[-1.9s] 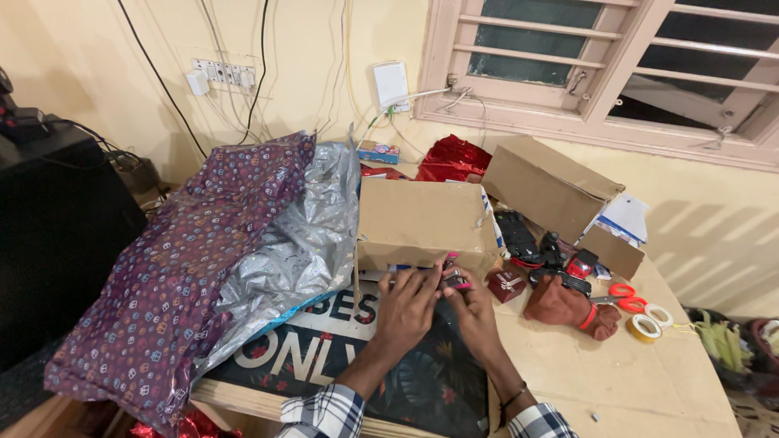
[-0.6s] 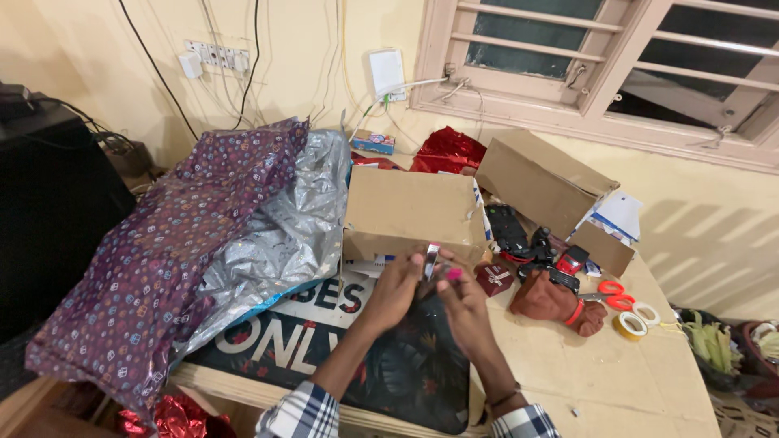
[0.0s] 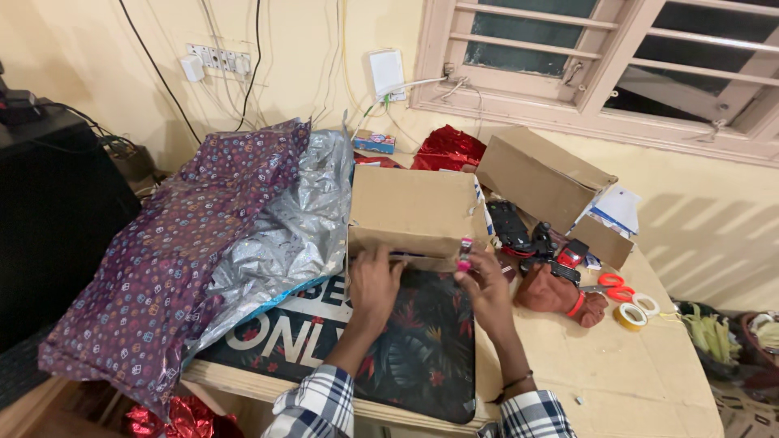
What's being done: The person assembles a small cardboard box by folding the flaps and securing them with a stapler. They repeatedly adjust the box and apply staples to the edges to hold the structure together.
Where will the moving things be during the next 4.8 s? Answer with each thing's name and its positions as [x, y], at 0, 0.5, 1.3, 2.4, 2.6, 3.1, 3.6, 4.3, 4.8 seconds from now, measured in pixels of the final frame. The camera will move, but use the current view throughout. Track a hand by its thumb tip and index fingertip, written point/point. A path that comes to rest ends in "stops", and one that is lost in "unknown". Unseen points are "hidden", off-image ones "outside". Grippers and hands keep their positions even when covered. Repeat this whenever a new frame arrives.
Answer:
pink and metal stapler: [465, 257] [426, 267] [430, 267] [431, 267] [435, 265] [440, 262] [444, 261] [440, 262] [429, 273]
left hand: [402, 264]/[390, 251] [379, 261]/[349, 247] [363, 271]/[354, 264] [367, 248]/[365, 251] [383, 253]/[378, 252] [396, 251]/[376, 254] [397, 256]/[384, 255] [396, 248]/[386, 251] [397, 238]/[383, 236]
right hand: [458, 274]/[460, 259] [429, 286]/[429, 268] [431, 285]/[434, 268] [431, 284]/[435, 268] [435, 281]/[439, 265] [437, 280]/[443, 267] [438, 278]/[445, 264] [436, 279]/[442, 264] [431, 284]/[425, 272]

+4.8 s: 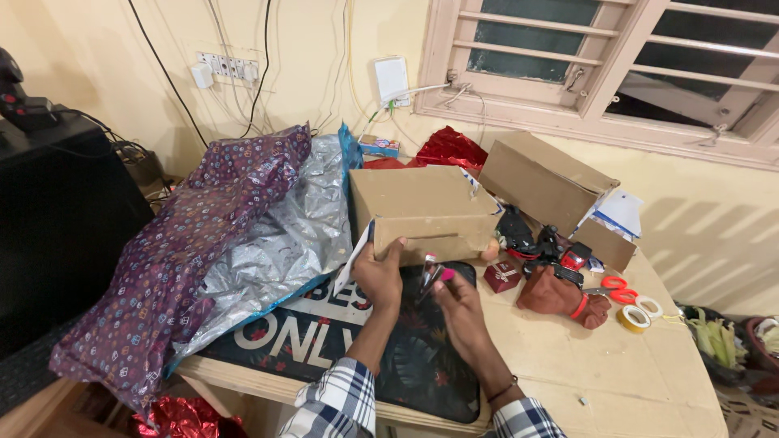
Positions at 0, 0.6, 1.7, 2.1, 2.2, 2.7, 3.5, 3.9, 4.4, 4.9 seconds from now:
pink and metal stapler: [433, 275] [439, 271] [458, 271] [468, 267] [464, 267] [437, 301] [425, 319] [455, 278] [459, 259] [464, 257]
left hand: [402, 240]/[389, 238] [413, 266]/[396, 253] [411, 261]/[402, 251] [412, 263]/[405, 253] [413, 262]/[406, 254] [419, 276]/[405, 270] [417, 260]/[411, 255] [421, 262]/[418, 259] [423, 285]/[410, 267] [405, 258]/[454, 228]
right hand: [436, 286]/[430, 274] [434, 288]/[439, 270] [452, 290]/[453, 270] [461, 281]/[467, 267] [461, 280]/[461, 274] [443, 295]/[431, 296] [432, 320]/[426, 310] [458, 286]/[462, 274] [458, 269]/[458, 260] [463, 266]/[463, 263]

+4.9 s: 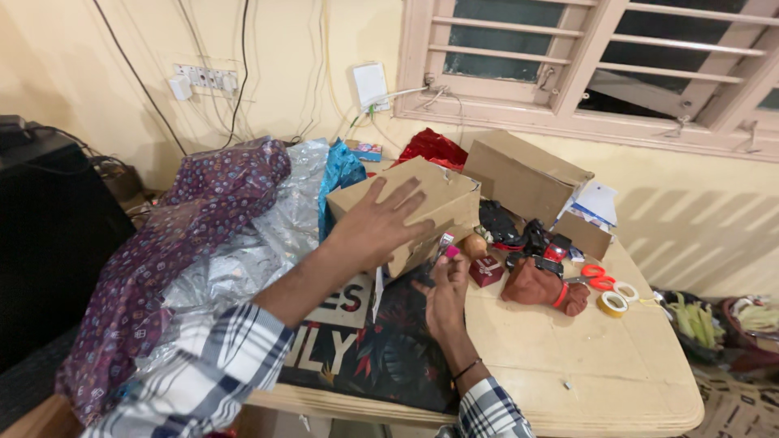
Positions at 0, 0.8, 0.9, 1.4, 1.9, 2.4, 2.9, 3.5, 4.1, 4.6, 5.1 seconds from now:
pink and metal stapler: [446, 252] [438, 255] [442, 253] [430, 279] [430, 273] [427, 275] [427, 283] [425, 271] [420, 267] [419, 278] [422, 277]
small cardboard box with white flap: [404, 212] [398, 205] [394, 202] [389, 199] [396, 209] [399, 211] [398, 209] [395, 208] stops
left hand: [388, 254]/[433, 223] [405, 255]/[416, 239] [409, 248]/[416, 234] [412, 232]/[418, 221] [413, 258]/[419, 245] [427, 279]/[433, 246] [436, 254]/[451, 248] [422, 252]/[423, 246] [417, 250]/[421, 240] [403, 270]/[423, 244] [410, 264]/[419, 243]
right hand: [444, 261]/[445, 258] [444, 259]/[437, 253] [446, 260]/[441, 254] [446, 274]/[425, 272] [441, 271]/[432, 268] [439, 271]/[427, 268] [442, 279]/[426, 273] [436, 270]/[427, 264] [425, 275]/[418, 269] [421, 282]/[417, 277] [425, 281]/[421, 277]

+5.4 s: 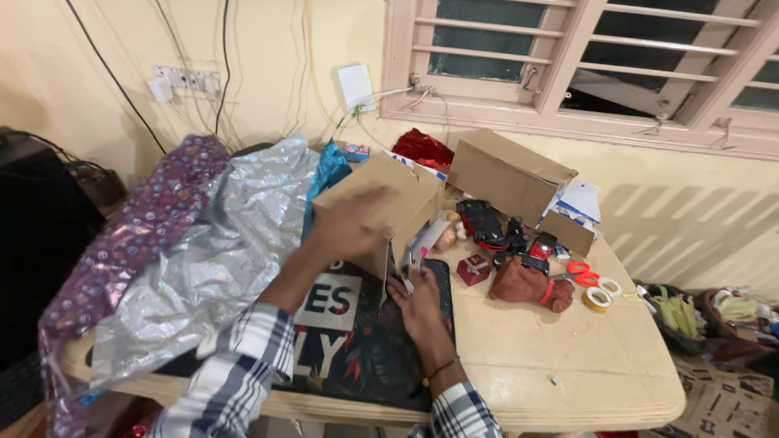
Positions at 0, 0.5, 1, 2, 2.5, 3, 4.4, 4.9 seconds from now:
pink and metal stapler: [414, 265] [404, 268] [424, 269] [423, 272] [414, 266] [411, 262] [418, 270] [434, 268]
silver and blue foil wrapping sheet: [219, 253] [205, 255] [186, 259] [190, 268] [197, 264] [200, 264] [194, 263] [194, 263]
left hand: [384, 237]/[386, 202] [260, 261]/[240, 256] [297, 271]/[286, 257] [254, 304]/[252, 300] [273, 284]/[273, 280] [273, 293]/[273, 284] [351, 270]/[366, 261] [344, 281]/[357, 269]
right hand: [413, 271]/[410, 271] [408, 268]/[406, 269] [414, 275]/[428, 275] [412, 278]/[415, 272] [404, 267]/[410, 260] [400, 260]/[404, 253] [400, 267]/[406, 268] [410, 265]/[425, 262]

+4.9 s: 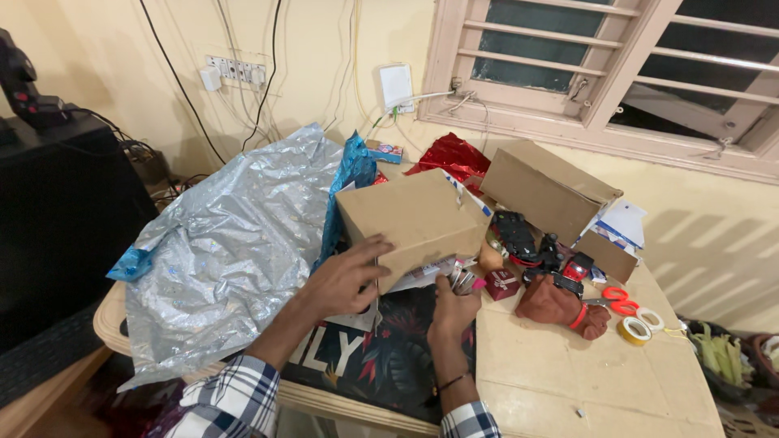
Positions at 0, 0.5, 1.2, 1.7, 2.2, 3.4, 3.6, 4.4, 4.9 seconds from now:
pink and metal stapler: [463, 281] [450, 281] [440, 282] [447, 286] [437, 278] [491, 285] [488, 280] [504, 292] [511, 291]
small cardboard box with white flap: [410, 225] [420, 238] [418, 236] [421, 233] stops
left hand: [372, 284]/[386, 274] [385, 289]/[378, 288] [398, 308]/[367, 294] [396, 291]/[393, 296] [411, 290]/[401, 289] [406, 279]/[399, 270] [404, 277]/[399, 274] [399, 274]/[392, 272] [396, 273]/[387, 270]
right hand: [439, 275]/[454, 273] [430, 279]/[443, 276] [431, 285]/[442, 277] [433, 283]/[451, 276] [425, 277]/[440, 273] [482, 301]/[495, 267] [485, 299]/[493, 268] [506, 308]/[512, 287] [516, 307]/[514, 284]

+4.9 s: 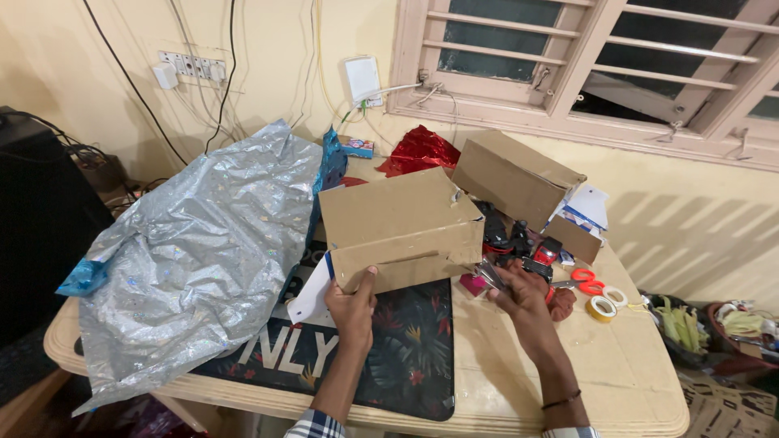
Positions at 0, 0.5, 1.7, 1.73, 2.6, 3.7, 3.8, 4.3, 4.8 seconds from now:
pink and metal stapler: [487, 279] [482, 281] [465, 284] [465, 284] [466, 288] [466, 292] stops
left hand: [372, 268]/[363, 266] [369, 271]/[362, 268] [373, 275]/[365, 270] [373, 274]/[365, 270] [372, 273]/[364, 271] [436, 289]/[446, 282] [439, 288]/[447, 282] [443, 280]/[453, 284] [444, 280]/[451, 284]
right hand: [492, 294]/[489, 272] [484, 292]/[475, 270] [468, 290]/[485, 267] [468, 290]/[487, 268] [466, 293]/[489, 276] [468, 297]/[493, 289] [467, 295]/[492, 286] stops

